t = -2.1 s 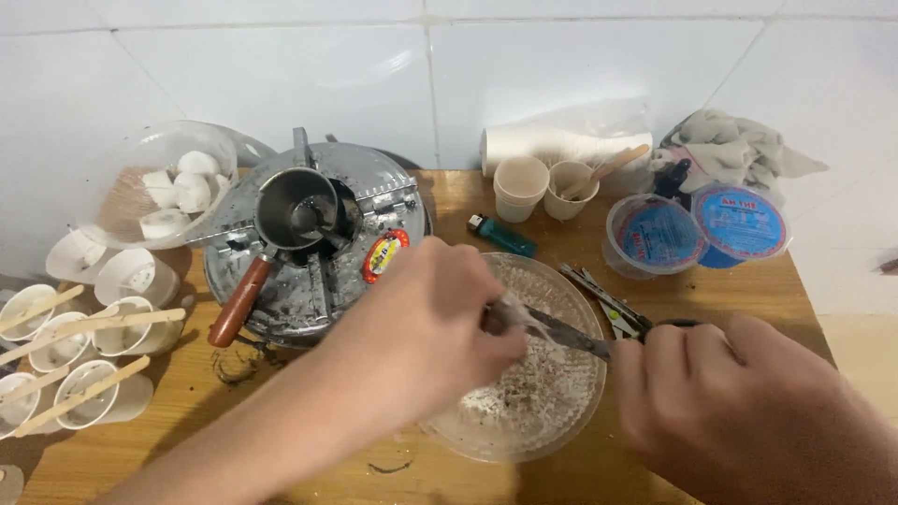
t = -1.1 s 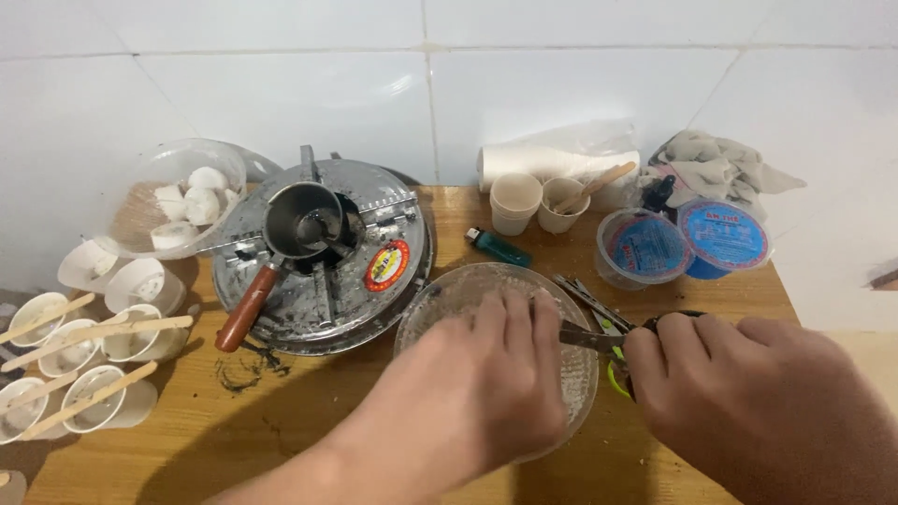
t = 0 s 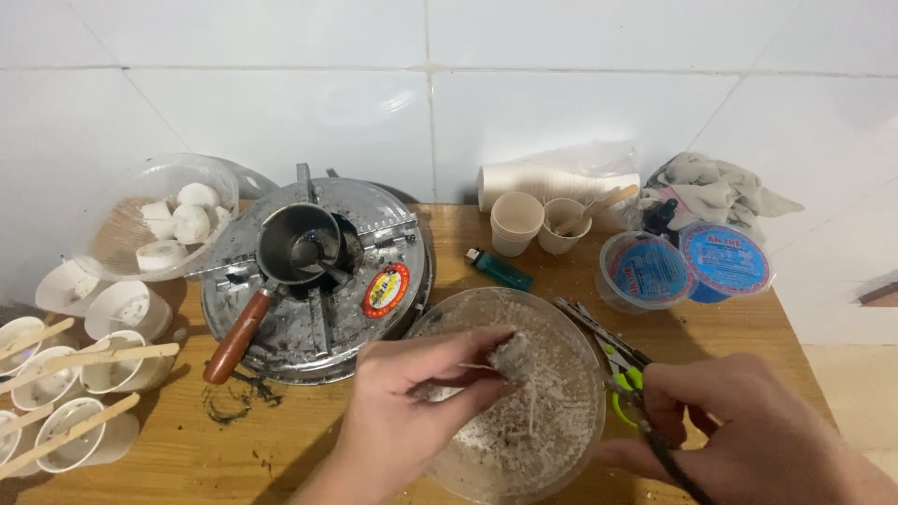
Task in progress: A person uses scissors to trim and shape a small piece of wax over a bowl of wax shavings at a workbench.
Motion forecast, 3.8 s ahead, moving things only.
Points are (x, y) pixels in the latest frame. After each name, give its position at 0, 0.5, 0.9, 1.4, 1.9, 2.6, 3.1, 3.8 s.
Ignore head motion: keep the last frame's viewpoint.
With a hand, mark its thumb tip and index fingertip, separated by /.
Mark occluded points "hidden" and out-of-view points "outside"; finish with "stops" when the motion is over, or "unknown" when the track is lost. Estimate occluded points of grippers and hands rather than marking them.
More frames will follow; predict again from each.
black-handled metal scissors: (634, 407) (632, 372) (579, 306) (585, 290) (649, 344) (597, 384) (590, 381) (590, 391)
small grey-white wax piece: (514, 356) (514, 364) (528, 343) (535, 332) (502, 332) (494, 360) (494, 354) (524, 377)
left hand: (511, 389)/(509, 336) (522, 401)/(520, 355) (532, 354)/(533, 372) (566, 364)/(566, 282) (520, 363)/(514, 313) (521, 379)/(519, 345) (516, 386)/(520, 333) (527, 423)/(539, 358)
right hand: (600, 453)/(679, 439) (598, 416)/(670, 405) (555, 367)/(610, 341) (550, 350)/(609, 340) (611, 395)/(685, 370) (568, 422)/(632, 399) (567, 421)/(629, 395) (570, 414)/(632, 398)

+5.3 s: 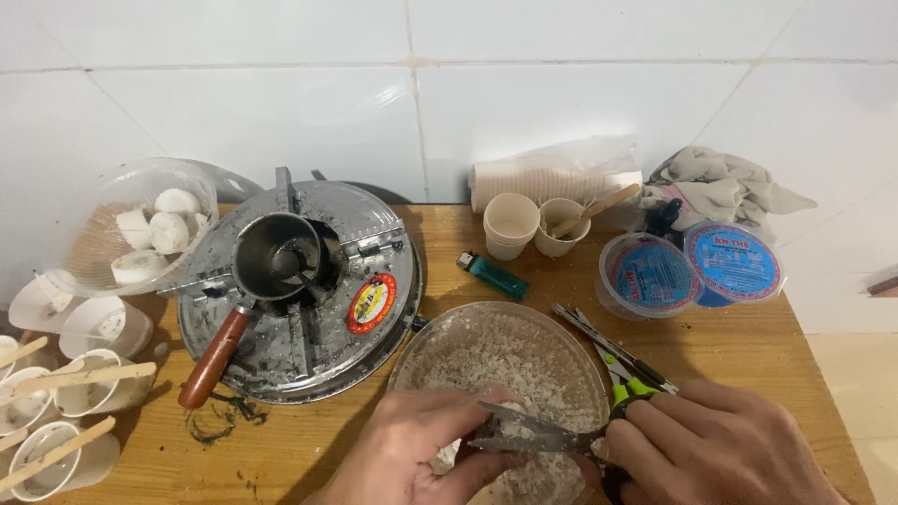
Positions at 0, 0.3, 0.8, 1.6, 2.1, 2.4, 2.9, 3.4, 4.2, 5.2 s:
black-handled metal scissors: (575, 442) (575, 429) (573, 433) (581, 421) (560, 429) (563, 428) (565, 419) (558, 436) (552, 423) (535, 434)
small grey-white wax piece: (505, 428) (499, 413) (500, 424) (489, 407) (505, 420) (495, 409) (485, 394) (503, 419) (486, 394) (460, 379)
left hand: (518, 453)/(513, 422) (505, 438)/(510, 384) (502, 452)/(487, 424) (495, 429)/(497, 381) (499, 451)/(482, 437) (507, 428)/(478, 426) (470, 412)/(484, 366) (503, 433)/(485, 425) (469, 409)/(472, 357) (463, 388)/(448, 346)
right hand: (608, 439)/(649, 460) (609, 418)/(641, 455) (591, 429)/(641, 441) (615, 415)/(650, 441) (538, 445)/(623, 449) (543, 440)/(632, 461) (553, 433)/(634, 451) (537, 454)/(637, 470) (531, 449)/(631, 467) (517, 452)/(601, 482)

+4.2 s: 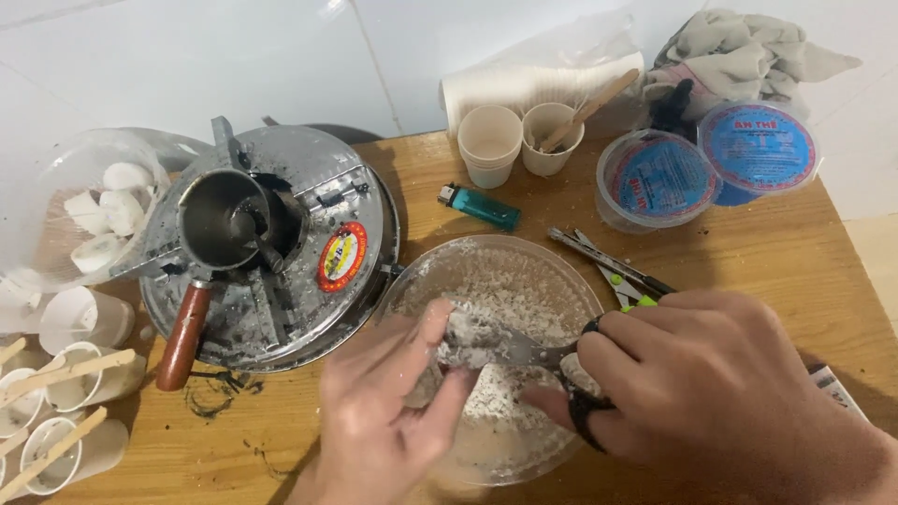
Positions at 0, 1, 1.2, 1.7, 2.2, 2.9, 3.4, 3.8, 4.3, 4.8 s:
black-handled metal scissors: (547, 358) (530, 371) (540, 374) (530, 376) (536, 380) (564, 367) (602, 340) (615, 334) (621, 323) (618, 318)
small grey-white wax piece: (467, 338) (435, 326) (437, 325) (454, 340) (452, 341) (459, 333) (449, 329) (436, 321) (426, 324) (438, 330)
left hand: (455, 354)/(441, 302) (441, 334)/(414, 292) (443, 334)/(421, 291) (468, 358)/(445, 319) (462, 367)/(423, 326) (452, 343)/(437, 296) (444, 338)/(432, 292) (459, 324)/(422, 291) (456, 328)/(408, 299) (457, 326)/(449, 343)
right hand: (526, 388)/(637, 395) (513, 392)/(605, 413) (524, 400)/(614, 418) (506, 427)/(610, 411) (514, 405)/(605, 416) (537, 401)/(657, 415) (590, 378)/(689, 378) (593, 368)/(708, 369) (593, 351)/(705, 358) (601, 346)/(705, 355)

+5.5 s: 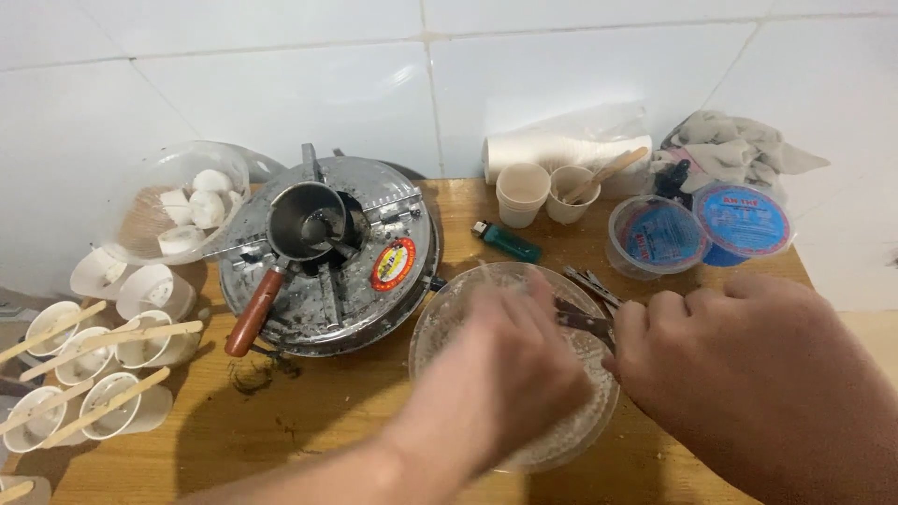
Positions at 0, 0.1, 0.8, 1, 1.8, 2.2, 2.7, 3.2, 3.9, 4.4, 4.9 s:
black-handled metal scissors: (603, 328) (620, 334) (645, 345) (654, 354) (581, 359) (600, 357) (585, 362) (596, 382) (582, 389) (589, 392) (591, 382)
small grey-white wax piece: hidden hidden hidden (510, 322) (510, 341) (495, 334) (473, 326) (482, 329) (497, 335) (489, 332) (486, 331)
left hand: (533, 302)/(515, 331) (474, 288)/(498, 280) (474, 304)/(474, 322) (517, 347)/(525, 293) (523, 373)/(512, 321) (500, 358)/(486, 307) (479, 348)/(465, 301) (496, 348)/(469, 297) (498, 352)/(481, 310) (497, 353)/(475, 310) (492, 345)/(469, 305)
right hand: (674, 327)/(678, 377) (700, 341)/(700, 380) (660, 369)/(721, 371) (643, 385)/(733, 375) (554, 399)/(641, 372) (570, 392)/(653, 371) (556, 386)/(650, 393) (573, 427)/(655, 421) (554, 435)/(649, 423) (563, 439)/(654, 426) (563, 420)/(656, 405)

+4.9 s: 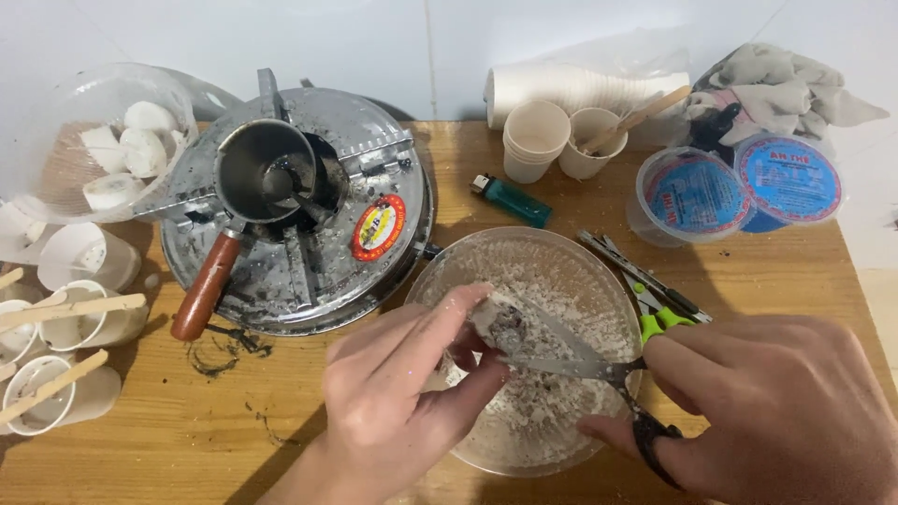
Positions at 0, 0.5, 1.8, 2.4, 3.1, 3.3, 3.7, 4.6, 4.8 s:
black-handled metal scissors: (615, 373) (620, 366) (601, 383) (602, 380) (599, 382) (597, 376) (604, 374) (604, 372) (598, 381)
small grey-white wax piece: (501, 324) (500, 322) (529, 343) (522, 343) (518, 340) (513, 336) (515, 332) (513, 326) (521, 336)
left hand: (507, 339)/(482, 294) (504, 334)/(486, 294) (535, 358)/(516, 319) (530, 364)/(503, 310) (520, 353)/(501, 309) (511, 346)/(485, 301) (507, 341)/(499, 303) (499, 334)/(497, 301) (524, 351)/(508, 315)
right hand: (581, 416)/(694, 405) (585, 404)/(707, 409) (572, 414)/(671, 417) (571, 415)/(683, 419) (567, 412)/(673, 426) (578, 402)/(678, 422) (564, 420)/(692, 421) (566, 422)/(699, 420) (555, 434)/(679, 422)

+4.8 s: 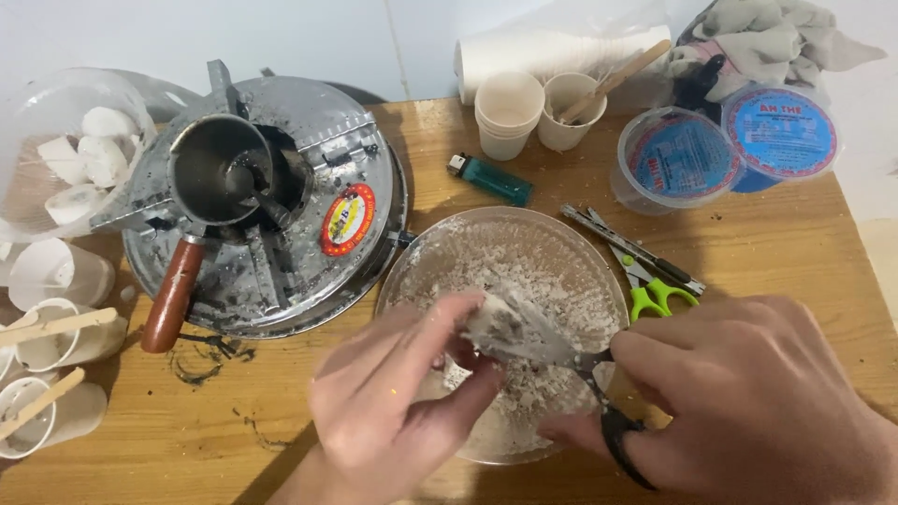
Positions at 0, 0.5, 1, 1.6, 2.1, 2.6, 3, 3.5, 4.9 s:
black-handled metal scissors: (584, 362) (588, 359) (612, 335) (595, 361) (597, 362) (622, 335) (640, 329) (622, 313) (588, 370)
small grey-white wax piece: (492, 324) (486, 326) (485, 316) (507, 347) (504, 345) (501, 326) (486, 302) (513, 306) (508, 308)
left hand: (498, 339)/(475, 304) (484, 332)/(453, 295) (503, 341)/(476, 280) (520, 397)/(496, 315) (519, 382)/(488, 312) (520, 363)/(502, 295) (518, 343)/(503, 264) (539, 341)/(524, 284) (511, 318)/(508, 292)
right hand: (542, 420)/(668, 399) (564, 387)/(669, 401) (567, 395)/(697, 370) (552, 398)/(671, 377) (557, 377)/(689, 391) (587, 359)/(696, 362) (627, 363)/(676, 292) (605, 372)/(644, 275) (543, 431)/(624, 384)

